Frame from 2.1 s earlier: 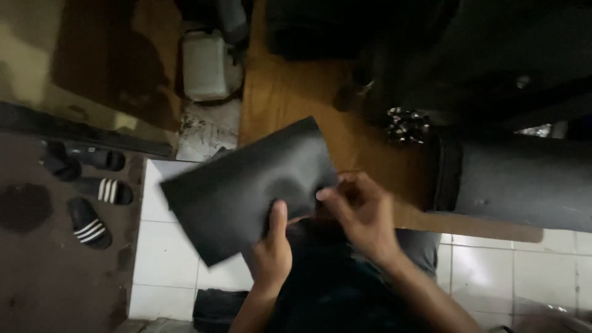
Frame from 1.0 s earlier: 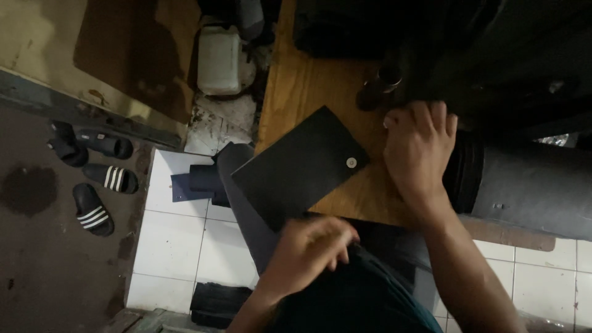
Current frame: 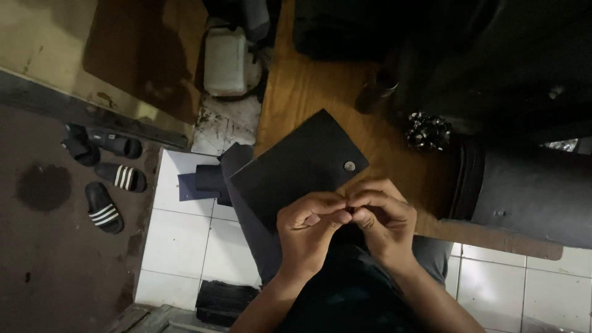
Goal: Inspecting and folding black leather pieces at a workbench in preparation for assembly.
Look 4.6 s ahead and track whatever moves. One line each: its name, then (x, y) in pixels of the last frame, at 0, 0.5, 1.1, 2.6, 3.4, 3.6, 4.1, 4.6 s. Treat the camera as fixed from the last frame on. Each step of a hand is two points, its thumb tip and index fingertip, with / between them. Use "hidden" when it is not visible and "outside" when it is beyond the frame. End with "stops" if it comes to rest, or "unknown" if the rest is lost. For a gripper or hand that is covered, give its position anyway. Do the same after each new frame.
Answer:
black leather piece with green backing: (296, 165) (296, 165) (270, 166) (298, 160) (283, 155) (275, 162) (279, 167) (283, 166)
silver snap fastener: (349, 166) (349, 166) (320, 153) (323, 140) (315, 127) (310, 130) hidden hidden
left hand: (350, 216)/(342, 211) (312, 208)/(312, 197) (255, 219)/(253, 211) (285, 229)/(279, 229) (289, 235)/(283, 242) (285, 233)/(279, 235) (337, 214)/(336, 188) (329, 181)/(325, 177)
right hand: (350, 213)/(348, 205) (350, 201)/(348, 194) (355, 193)/(355, 188) (298, 225)/(325, 153) (301, 219)/(297, 208) (296, 217)/(300, 211) (366, 176)/(334, 175) (379, 91)/(424, 52)

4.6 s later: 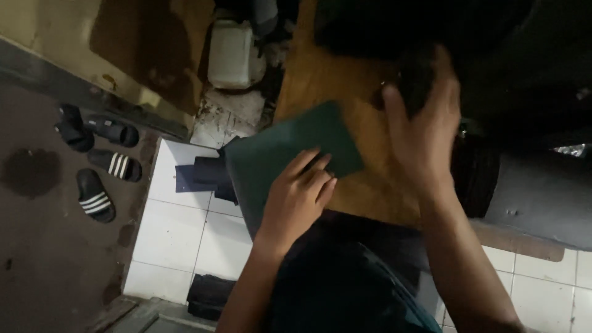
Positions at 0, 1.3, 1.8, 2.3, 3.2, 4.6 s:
black leather piece with green backing: (291, 157) (301, 135) (306, 139) (306, 134) (315, 128) (305, 109)
dark metal cylinder tool: (400, 88) (365, 164) (379, 161) (340, 158) (414, 148) (316, 150)
left hand: (335, 177)/(331, 173) (328, 162)/(336, 148) (328, 163)/(332, 134) (325, 164)/(328, 133) (340, 149)/(326, 112) (298, 175)/(280, 142)
right hand: (391, 92)/(438, 57) (357, 144)/(348, 154) (387, 137)/(373, 144) (330, 143)/(328, 156) (445, 128)/(432, 133) (314, 129)/(310, 144)

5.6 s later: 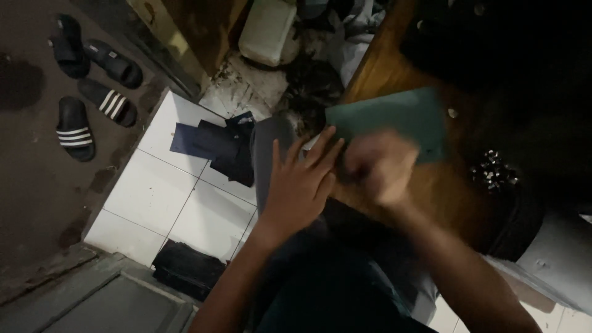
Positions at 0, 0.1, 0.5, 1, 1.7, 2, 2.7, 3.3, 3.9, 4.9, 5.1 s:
black leather piece with green backing: (387, 125) (384, 121) (388, 123) (381, 123) (356, 150) (349, 107) (392, 42) (468, 28) stops
black leather piece: hidden hidden hidden hidden hidden hidden (573, 267) (573, 267) (573, 267) (575, 275) (586, 283)
dark metal cylinder tool: (359, 169) (382, 154) (355, 180) (456, 168) (471, 118) stops
silver snap fastener: hidden hidden hidden hidden hidden (369, 36) outside hidden hidden hidden hidden
left hand: (331, 172)/(342, 140) (332, 168)/(343, 137) (334, 174)/(350, 141) (344, 177)/(348, 141) (316, 192)/(322, 186) (311, 152)/(296, 139) (364, 74)/(344, 55) (453, 33)/(436, 24) (453, 130)/(448, 118) (529, 279)/(523, 246) (530, 288)/(533, 257)
right hand: (376, 145)/(384, 150) (398, 124)/(383, 137) (338, 169)/(349, 172) (503, 149)/(479, 154) (503, 230)/(519, 230) (383, 215)/(390, 191) (377, 225)/(389, 205) (373, 234)/(384, 212) (426, 215)/(467, 193) outside outside

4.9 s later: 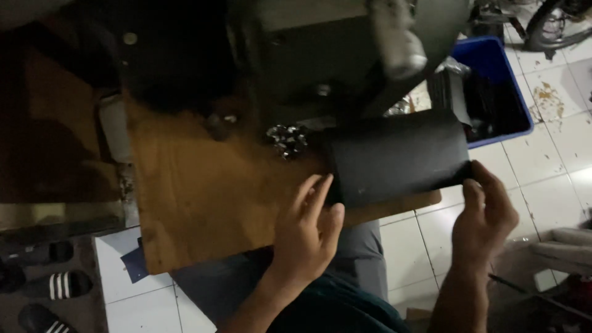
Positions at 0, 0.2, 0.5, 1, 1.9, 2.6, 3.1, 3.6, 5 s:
black leather piece: (400, 157) (403, 160) (363, 177) (203, 211) (186, 214) (192, 221) stops
silver snap fastener: hidden hidden hidden hidden hidden hidden hidden (317, 194) (280, 222)
left hand: (338, 209)/(329, 179) (350, 212)/(341, 181) (270, 247)/(253, 216) (183, 253)/(168, 244) (221, 229)/(219, 219) (249, 207)/(242, 189) (265, 187)/(264, 170) (303, 194)/(300, 180) (267, 228)/(271, 217)
right hand: (469, 186)/(478, 163) (466, 191)/(477, 166) (406, 223)/(428, 201) (298, 178)/(295, 163) (274, 150)/(273, 139) (276, 170)/(269, 150) (285, 214)/(283, 193) (317, 210)/(324, 191) (290, 231)/(289, 228)

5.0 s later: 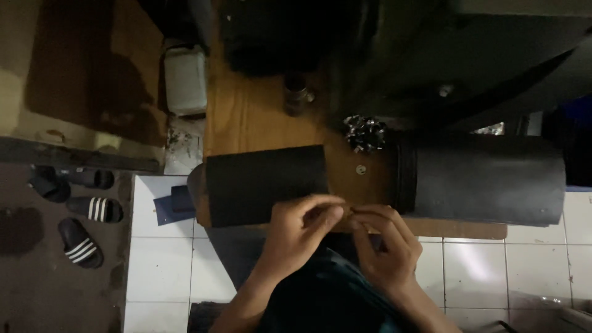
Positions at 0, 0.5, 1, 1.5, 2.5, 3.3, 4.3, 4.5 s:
black leather piece: (266, 183) (266, 183) (266, 183) (266, 183) (231, 198) (253, 201) (254, 204) (263, 208)
silver snap fastener: (350, 210) (330, 224) (321, 236) (335, 201) (337, 211) (322, 207) (318, 211) (322, 208)
left hand: (340, 212)/(343, 203) (319, 232)/(322, 221) (318, 243)/(306, 244) (236, 210)/(205, 193) (276, 218)/(285, 213) (297, 225)/(291, 214) (283, 220)/(297, 221) (294, 226)/(298, 218)
right hand: (355, 222)/(356, 218) (323, 235)/(330, 217) (316, 244)/(318, 234) (332, 206)/(334, 200) (338, 214)/(340, 208) (319, 213)/(317, 210) (314, 214)/(313, 208) (319, 213)/(319, 204)

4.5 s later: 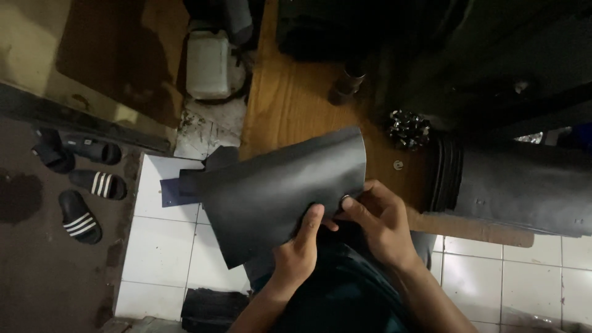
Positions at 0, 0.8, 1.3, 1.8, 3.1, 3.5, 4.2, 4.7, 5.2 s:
black leather piece: (285, 194) (298, 167) (298, 167) (298, 167) (290, 153) (294, 151) (293, 147) (301, 144) (295, 149)
silver snap fastener: (345, 201) (349, 171) (349, 171) (349, 171) (338, 141) (337, 142) (325, 125) (347, 126) (342, 131)
left hand: (321, 214)/(325, 207) (336, 236)/(348, 255) (323, 221)/(328, 213) (237, 209)/(228, 195) (271, 213)/(272, 213) (270, 217)/(271, 216) (272, 226)/(272, 230) (276, 221)/(275, 215) (271, 222)/(271, 220)
right hand: (346, 204)/(346, 195) (391, 176)/(396, 170) (333, 226)/(332, 216) (342, 201)/(341, 197) (296, 218)/(292, 214) (291, 215)/(288, 207) (286, 211)/(291, 171) (298, 211)/(285, 188) (292, 210)/(289, 195)

